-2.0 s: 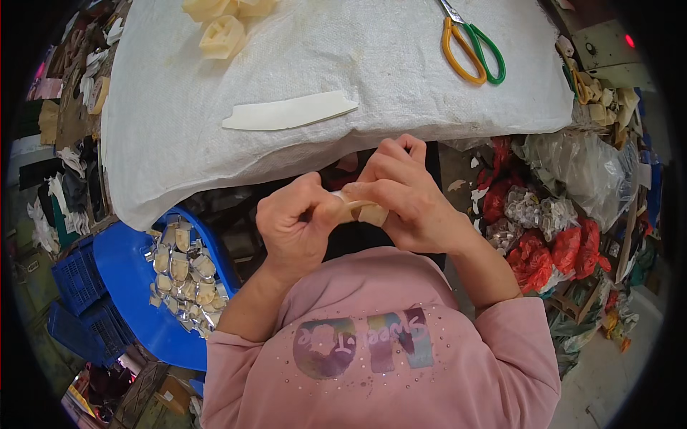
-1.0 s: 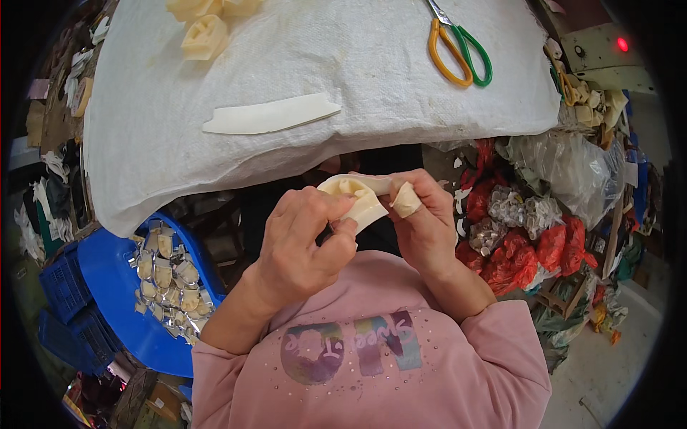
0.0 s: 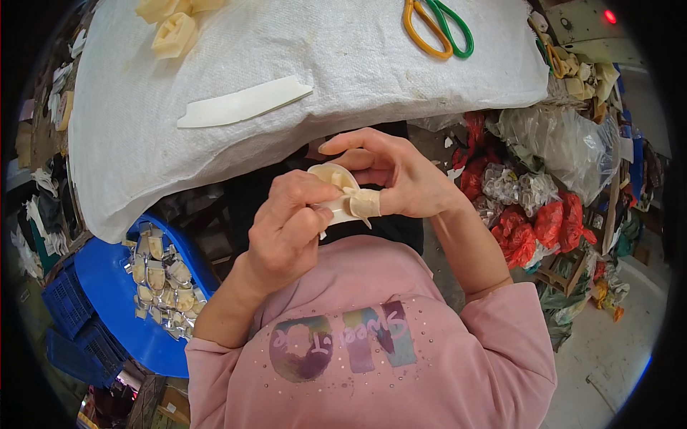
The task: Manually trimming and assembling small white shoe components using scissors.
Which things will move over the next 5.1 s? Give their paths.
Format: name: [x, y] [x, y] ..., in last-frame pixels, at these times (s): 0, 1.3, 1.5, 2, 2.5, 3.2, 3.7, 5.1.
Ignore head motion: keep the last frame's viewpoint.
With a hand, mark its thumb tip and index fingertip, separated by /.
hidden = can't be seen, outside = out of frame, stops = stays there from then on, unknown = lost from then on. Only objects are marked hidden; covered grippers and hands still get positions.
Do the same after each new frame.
cream plastic heel with silver wrap: [335, 191] [344, 192] [330, 170] [332, 179] [318, 180] [327, 172] [307, 168] [326, 160]
left hand: [325, 214]/[320, 217] [330, 181]/[317, 180] [330, 185]/[309, 182] [316, 170]/[335, 123] [309, 171]/[314, 122] [300, 150]/[308, 104] [259, 144]/[290, 125] [351, 207]/[291, 119]
right hand: [346, 207]/[323, 149] [349, 169]/[347, 163] [362, 146]/[348, 116] [334, 205]/[341, 128] [322, 212]/[330, 122] [334, 163]/[309, 133] [328, 170]/[300, 130] [336, 152]/[329, 126]

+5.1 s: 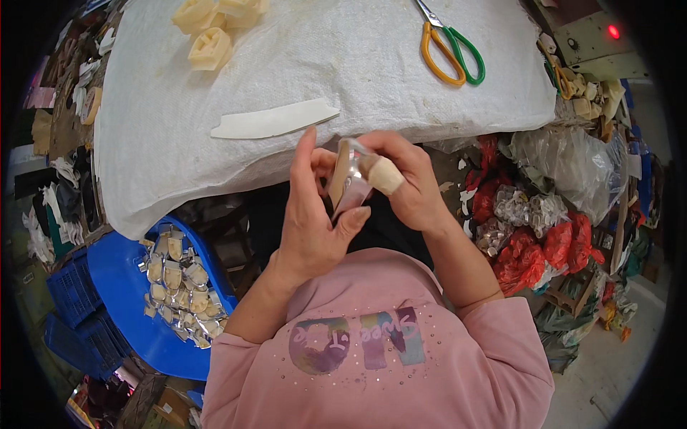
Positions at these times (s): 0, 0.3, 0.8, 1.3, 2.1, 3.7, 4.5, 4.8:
cream plastic heel with silver wrap: [350, 177] [334, 184] [350, 193] [349, 177] [323, 168] [362, 192] [362, 204] [359, 198]
left hand: [371, 219]/[319, 138] [330, 202]/[321, 154] [356, 206]/[339, 167] [358, 188]/[332, 159] [345, 184]/[306, 155] [345, 198]/[345, 201] [338, 208]/[349, 211] [338, 206]/[347, 206]
right hand: [359, 170]/[353, 146] [363, 154]/[349, 154] [361, 156]/[349, 162] [371, 142]/[343, 141] [389, 159]/[365, 124] [390, 209]/[364, 171] [382, 221]/[374, 201] [375, 210]/[371, 194]

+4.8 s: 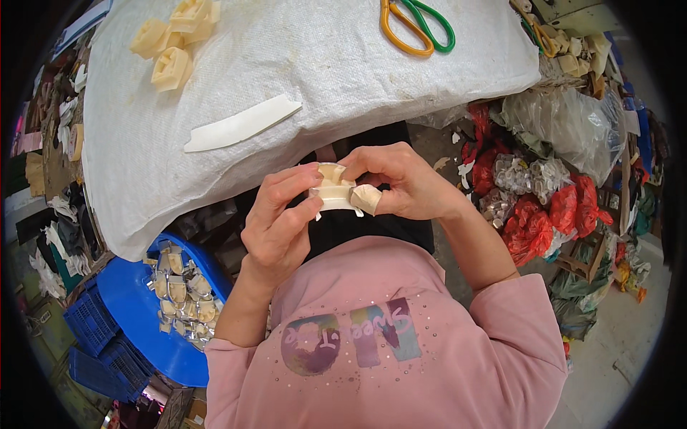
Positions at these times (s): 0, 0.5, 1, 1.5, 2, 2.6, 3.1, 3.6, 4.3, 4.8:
cream plastic heel with silver wrap: [334, 189] [242, 189] hidden hidden hidden hidden hidden hidden hidden hidden
cream plastic heel block: [193, 16] [193, 16] [193, 16] [193, 16] [193, 16] [193, 16] [193, 16] outside [257, 36] [308, 15]
curved white strip with silver face: [243, 124] [243, 124] [243, 124] [234, 125] [225, 121] [228, 131] [178, 131] [178, 113] [209, 55] [196, 90]
left hand: [314, 201]/[319, 200] [230, 207]/[225, 209] [175, 305]/[164, 306] [217, 191]/[206, 192] [264, 159]/[253, 153] [248, 156]/[246, 132] [164, 138]/[192, 115] [165, 119]/[188, 99] [198, 57]/[208, 30] [185, 89]/[208, 62]
right hand: [354, 199]/[347, 183] [324, 138]/[308, 112] [261, 136]/[250, 122] [267, 116]/[263, 114] [263, 115]/[259, 111] outside [232, 51]/[201, 36] outside [267, 36]/[251, 22] [330, 5]/outside

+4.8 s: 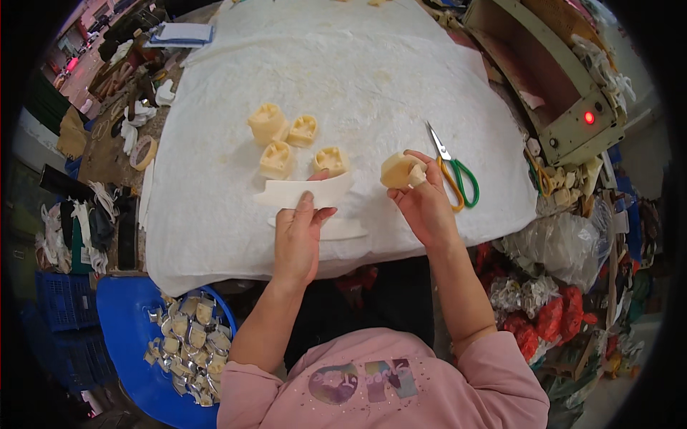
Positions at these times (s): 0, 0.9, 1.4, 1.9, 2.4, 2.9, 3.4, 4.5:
cream plastic heel block: [399, 172] [371, 298] [367, 289] [359, 279] [365, 276] [365, 289] [367, 292] [372, 308]
curved white strip with silver face: [304, 193] [328, 284] [333, 286] [336, 279] [357, 266] [351, 279] [354, 282] [361, 299]
left hand: [304, 193]/[319, 175] [333, 284]/[358, 259] [330, 289]/[348, 259] [329, 281]/[339, 268] [344, 281]/[345, 267] [346, 288]/[370, 272] [359, 292]/[370, 279] [368, 303]/[358, 298]
right hand: [413, 167]/[406, 154] [375, 289]/[379, 287] [371, 283]/[375, 275] [376, 290]/[360, 283] [375, 289]/[364, 279] [372, 298]/[366, 291] [375, 301]/[368, 295] [378, 307]/[366, 297]

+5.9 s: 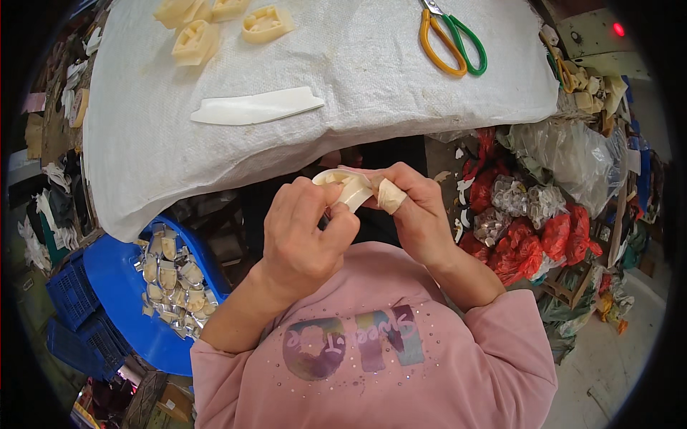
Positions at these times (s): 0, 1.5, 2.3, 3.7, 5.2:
cream plastic heel block: [346, 189] [351, 185] [367, 176] [357, 205] [355, 161]
curved white strip with silver face: [332, 174] [338, 173] [341, 167] [345, 177] [369, 150]
left hand: [339, 216]/[335, 217] [343, 182]/[335, 174] [357, 225]/[360, 199] [328, 171]/[343, 131] [380, 198]/[322, 122]
right hand: [376, 184]/[354, 174] [363, 178]/[364, 160] [377, 194]/[373, 117] [342, 177]/[332, 179] [360, 165]/[356, 130]

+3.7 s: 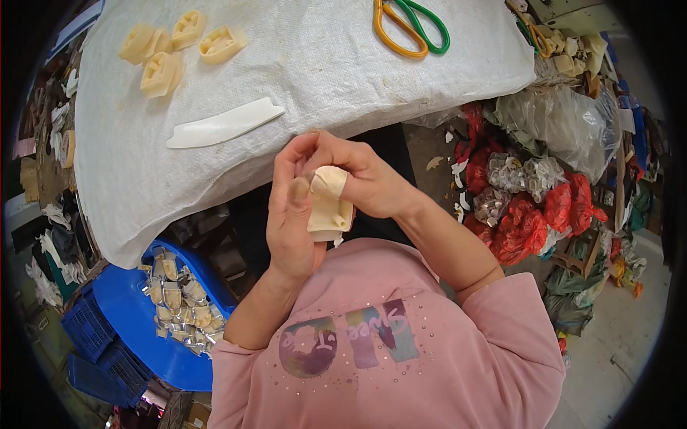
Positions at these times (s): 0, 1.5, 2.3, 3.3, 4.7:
cream plastic heel block: [328, 206] [319, 162] [317, 181] [308, 164] [279, 182]
curved white strip with silver face: [313, 180] [331, 150] [311, 150] [307, 132] [261, 200]
left hand: [288, 177]/[308, 135] [348, 196]/[283, 129] [325, 190]/[299, 148] [318, 173]/[298, 143] [251, 213]/[277, 142]
right hand: [310, 181]/[303, 183] [323, 167]/[316, 133] [329, 143]/[315, 146] [311, 169]/[309, 122] [321, 183]/[318, 165]

